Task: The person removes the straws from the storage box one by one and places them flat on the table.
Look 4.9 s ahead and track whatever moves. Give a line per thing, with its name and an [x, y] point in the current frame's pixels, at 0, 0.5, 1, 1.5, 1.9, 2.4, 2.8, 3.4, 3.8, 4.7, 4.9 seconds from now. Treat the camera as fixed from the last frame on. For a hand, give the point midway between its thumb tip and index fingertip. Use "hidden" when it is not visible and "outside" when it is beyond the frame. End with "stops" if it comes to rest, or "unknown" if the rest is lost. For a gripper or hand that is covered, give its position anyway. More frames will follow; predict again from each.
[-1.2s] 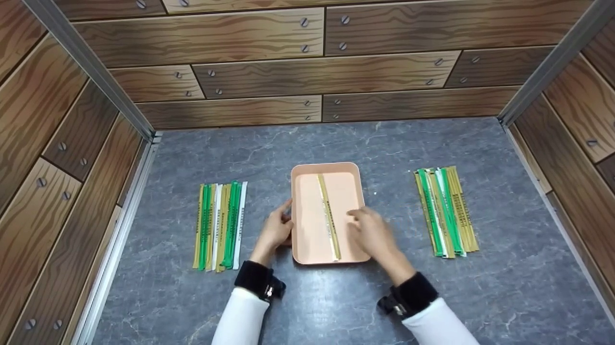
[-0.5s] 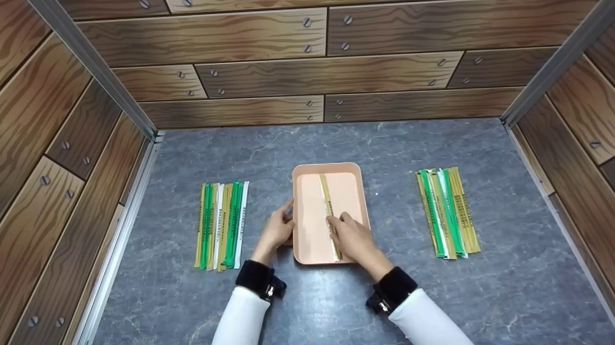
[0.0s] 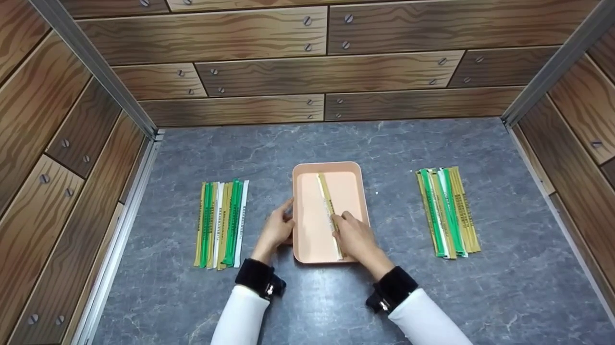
yellow paper-wrapped straw: [332, 215] [336, 214] [341, 215] [392, 196] [439, 202] [445, 211] hidden hidden hidden hidden hidden
white paper-wrapped straw: [329, 218] [329, 218] [329, 218] [329, 218] [329, 218] [329, 218] [329, 218] [329, 218] [326, 216] [331, 213] [344, 204]
right hand: [341, 227] [346, 227] [351, 224] [402, 211] [446, 214] [455, 220] [416, 213] [339, 225] [330, 232] [346, 222] [359, 218]

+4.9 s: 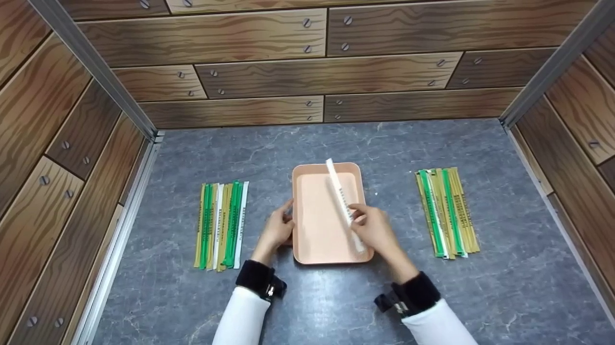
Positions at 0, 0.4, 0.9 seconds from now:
white paper-wrapped straw: [344, 205] [392, 197] [439, 208]
right hand: [359, 218] [404, 213] [446, 221]

